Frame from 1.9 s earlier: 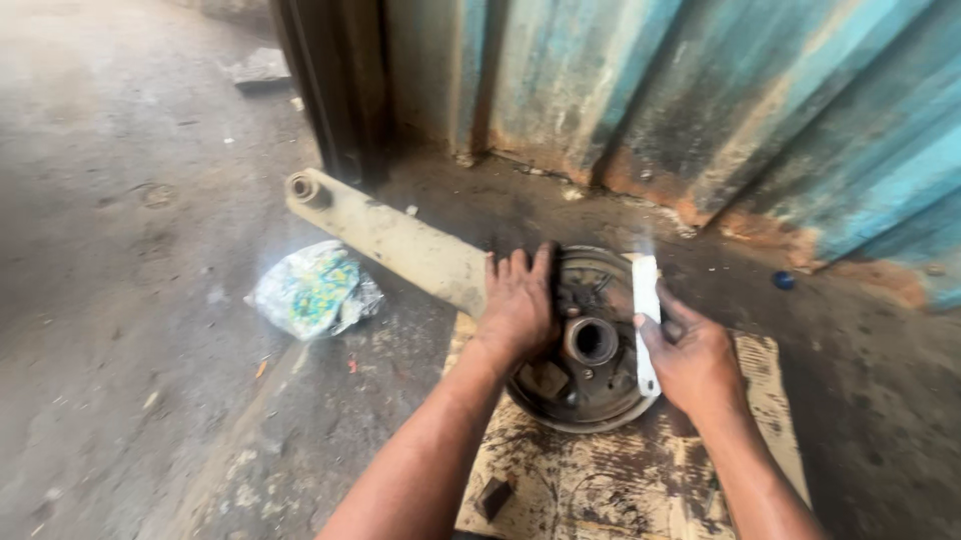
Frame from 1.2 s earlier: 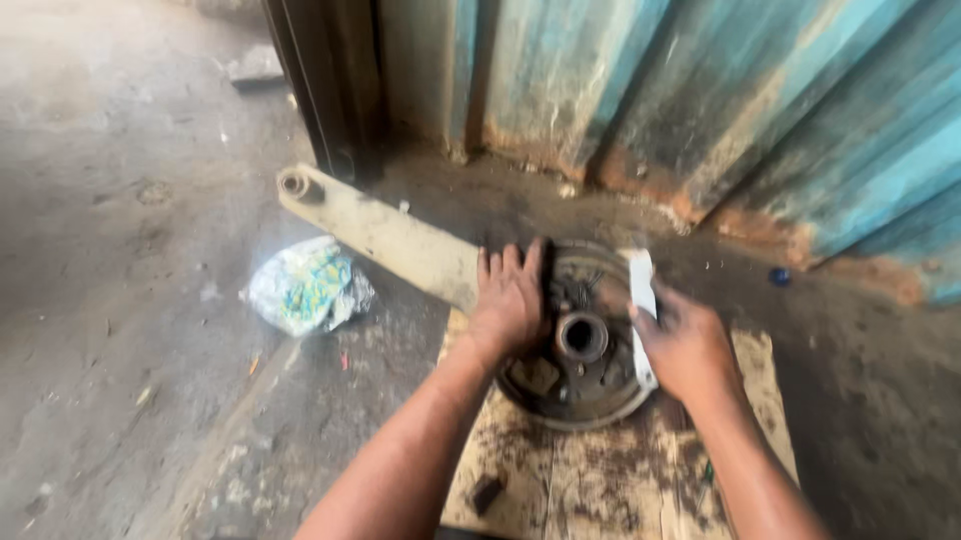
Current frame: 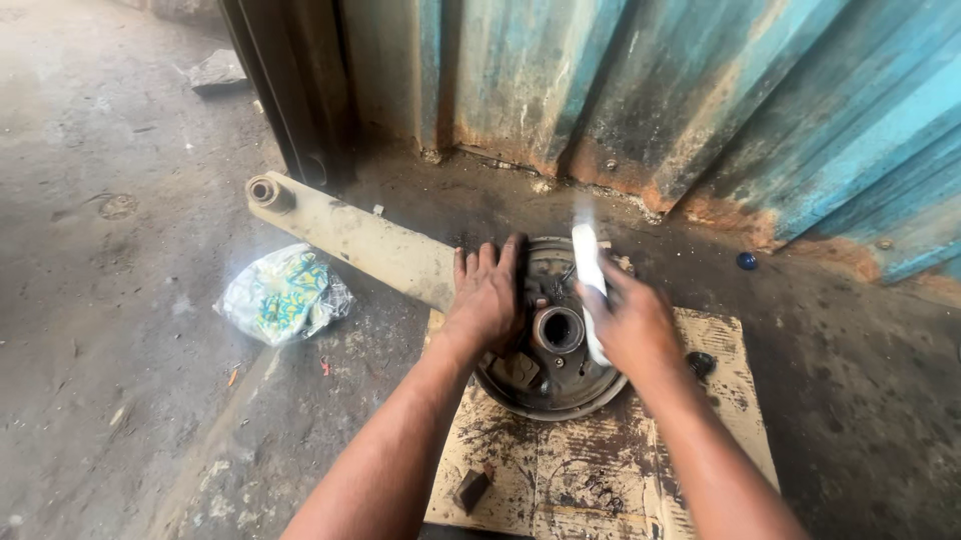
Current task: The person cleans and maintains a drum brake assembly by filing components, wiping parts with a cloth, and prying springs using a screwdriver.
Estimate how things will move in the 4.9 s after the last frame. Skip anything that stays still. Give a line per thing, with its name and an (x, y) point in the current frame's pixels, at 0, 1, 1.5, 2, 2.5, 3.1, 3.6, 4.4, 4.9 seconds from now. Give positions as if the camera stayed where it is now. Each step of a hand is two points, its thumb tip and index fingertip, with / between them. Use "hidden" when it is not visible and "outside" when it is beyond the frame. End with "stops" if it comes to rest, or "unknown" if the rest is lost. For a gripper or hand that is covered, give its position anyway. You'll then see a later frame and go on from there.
flat metal file blade: (592, 294) (673, 528) stops
folded brown sandpaper strip: hidden hidden hidden hidden hidden (675, 304) (656, 369) hidden hidden
left hand: (543, 295)/(510, 230) (562, 341)/(518, 240) (555, 352)/(524, 237) (543, 302)/(524, 238) (526, 300)/(522, 240) (651, 293)/(669, 263) (535, 255)/(492, 240) (531, 278)/(499, 245) (547, 293)/(494, 258)
right hand: (586, 296)/(603, 268) (595, 320)/(600, 307) (590, 304)/(601, 289) (623, 299)/(603, 273) (598, 280)/(572, 257) (674, 339)/(636, 308) (647, 395)/(668, 370) (599, 321)/(592, 280) (605, 322)/(596, 286)

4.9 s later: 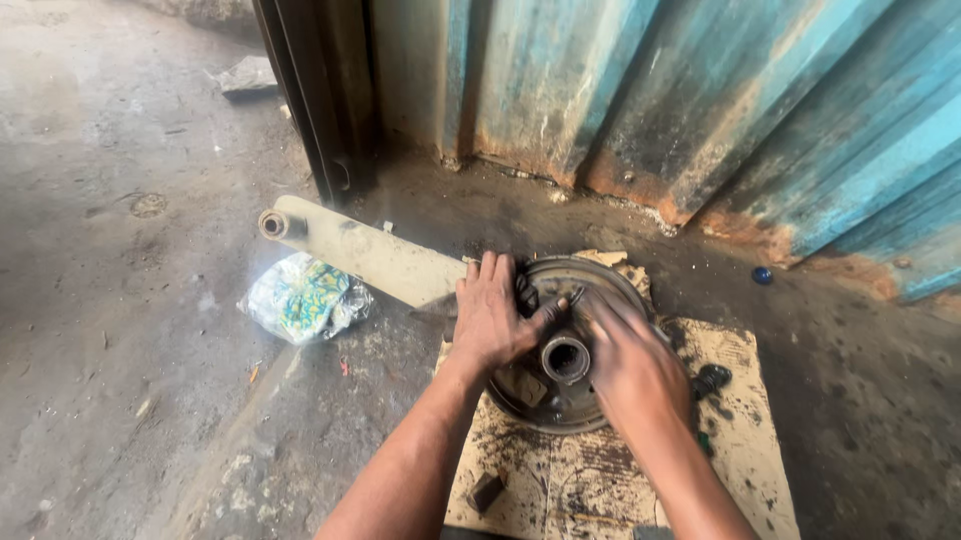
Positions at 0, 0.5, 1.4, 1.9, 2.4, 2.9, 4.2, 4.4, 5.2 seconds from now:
right hand: (618, 341)/(610, 304) (615, 332)/(612, 300) (619, 375)/(615, 315) (631, 374)/(599, 293) (647, 392)/(620, 306) (618, 365)/(586, 282) (648, 399)/(624, 307) (623, 362)/(607, 275) (622, 375)/(615, 323)

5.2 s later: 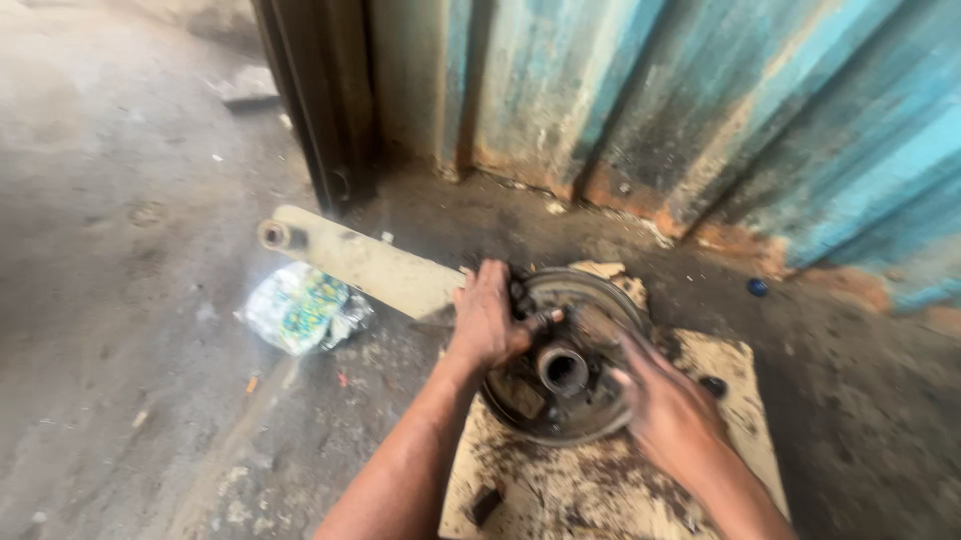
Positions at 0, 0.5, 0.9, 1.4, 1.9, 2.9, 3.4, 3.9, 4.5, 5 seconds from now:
drum brake assembly with beige arm: (563, 357) (571, 361) (569, 359) (572, 362) (570, 369) (558, 362) (560, 355) (585, 370) (582, 354) (585, 364)
folded brown sandpaper strip: hidden (650, 326) (622, 316) (614, 347) (599, 331) (589, 317) (588, 312) (625, 332) (619, 323) (632, 324)
left hand: (555, 319)/(513, 278) (553, 305)/(523, 286) (541, 308)/(521, 282) (521, 324)/(506, 267) (535, 310)/(519, 281) (526, 326)/(510, 289) (520, 309)/(509, 290) (548, 310)/(534, 293) (551, 310)/(538, 283) (547, 308)/(533, 282)
right hand: (633, 391)/(625, 339) (627, 327)/(634, 322) (603, 331)/(617, 327) (588, 345)/(599, 307) (583, 340)/(601, 299) (574, 339)/(590, 289) (579, 338)/(590, 292) (597, 341)/(626, 298) (609, 349)/(619, 305) (605, 331)/(623, 317)

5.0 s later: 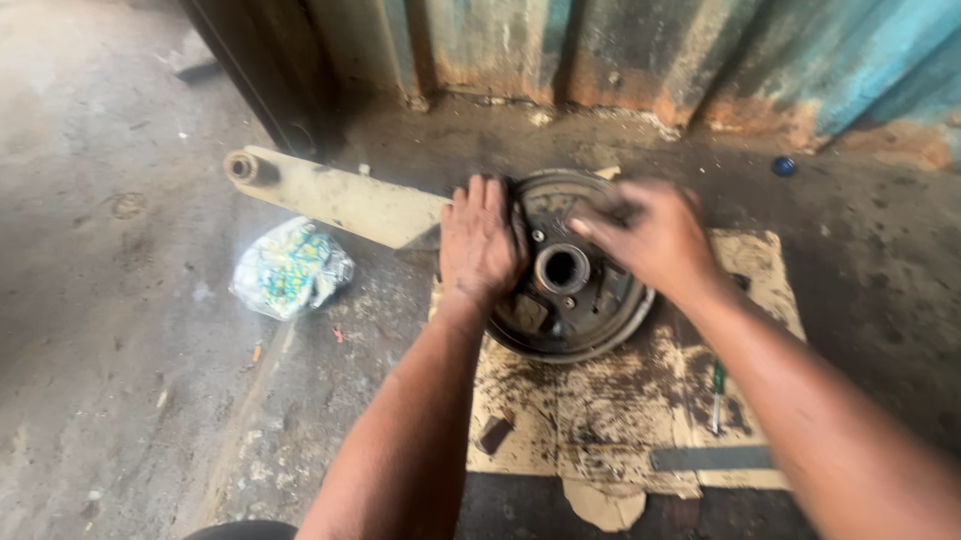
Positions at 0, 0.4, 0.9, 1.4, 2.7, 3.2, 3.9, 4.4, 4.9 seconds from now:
folded brown sandpaper strip: (604, 213) (610, 199) (606, 199) (628, 217) (618, 217) hidden hidden hidden hidden
left hand: (512, 214)/(493, 187) (514, 211)/(496, 191) (510, 216)/(493, 191) (508, 214)/(492, 187) (509, 216)/(494, 192) (505, 223)/(491, 199) (502, 218)/(490, 181) (505, 216)/(490, 192) (502, 223)/(488, 209)
right hand: (575, 225)/(594, 208) (571, 209)/(595, 216) (579, 225)/(595, 222) (576, 210)/(593, 205) (603, 205)/(618, 205) (590, 218)/(606, 216) (590, 237)/(601, 224) (585, 228)/(585, 198) (574, 226)/(565, 199)

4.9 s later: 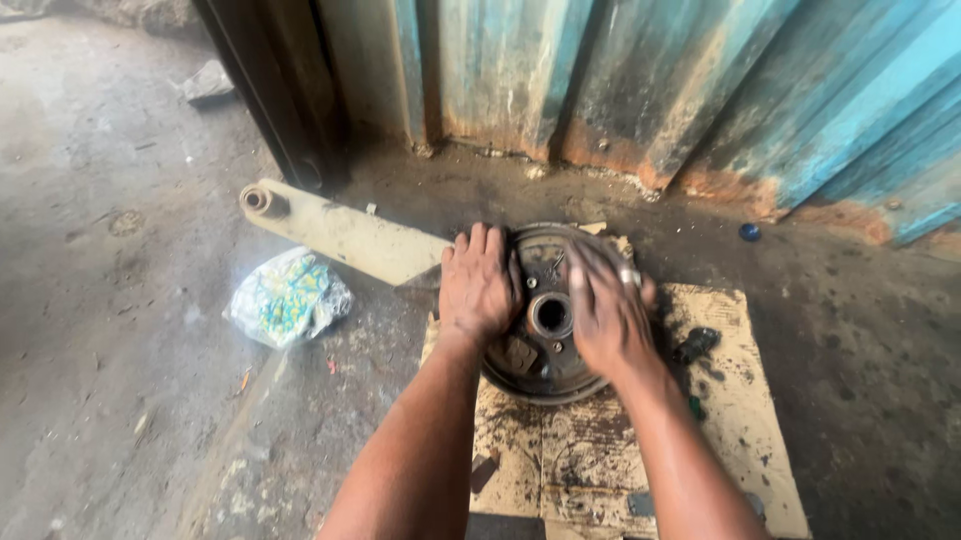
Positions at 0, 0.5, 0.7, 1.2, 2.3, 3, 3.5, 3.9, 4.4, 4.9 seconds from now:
folded brown sandpaper strip: hidden (621, 322) (601, 273) (586, 396) stops
dark dirty cloth: hidden hidden hidden (527, 201) (578, 245) (633, 296) (644, 283) (640, 293) (654, 321) (697, 364)
left hand: (512, 262)/(499, 248) (514, 256)/(499, 223) (520, 268)/(497, 212) (520, 261)/(477, 207) (521, 252)/(513, 210) (522, 242)/(513, 206) stops
right hand: (580, 270)/(571, 243) (590, 331)/(610, 313) (569, 266)/(588, 246) (551, 180)/(558, 174) (576, 274)/(578, 250) (647, 288)/(653, 286) (647, 289)/(655, 277) (617, 304)/(620, 296) (682, 342)/(684, 305) (685, 411)/(703, 415)

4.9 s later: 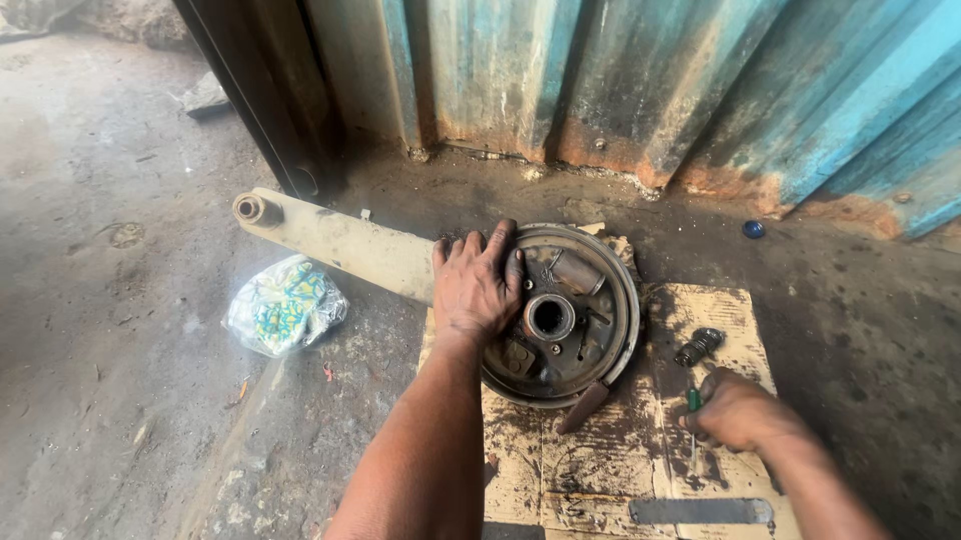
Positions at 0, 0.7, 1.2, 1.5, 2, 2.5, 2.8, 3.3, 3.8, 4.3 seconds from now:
dark dirty cloth: (680, 363) (752, 437) stops
green-handled screwdriver: (694, 417) (592, 304) (576, 305) (610, 331) (613, 314) (612, 311) (599, 325) (599, 315) (594, 311) (668, 316)
right hand: (683, 420)/(702, 424) (607, 305)/(627, 300) (616, 311)/(628, 300) (616, 321)/(628, 334) (623, 323)/(618, 312) (633, 321)/(621, 299) (613, 335)/(607, 321) (615, 319)/(616, 308) (614, 316)/(618, 312) (669, 307)/(678, 314)

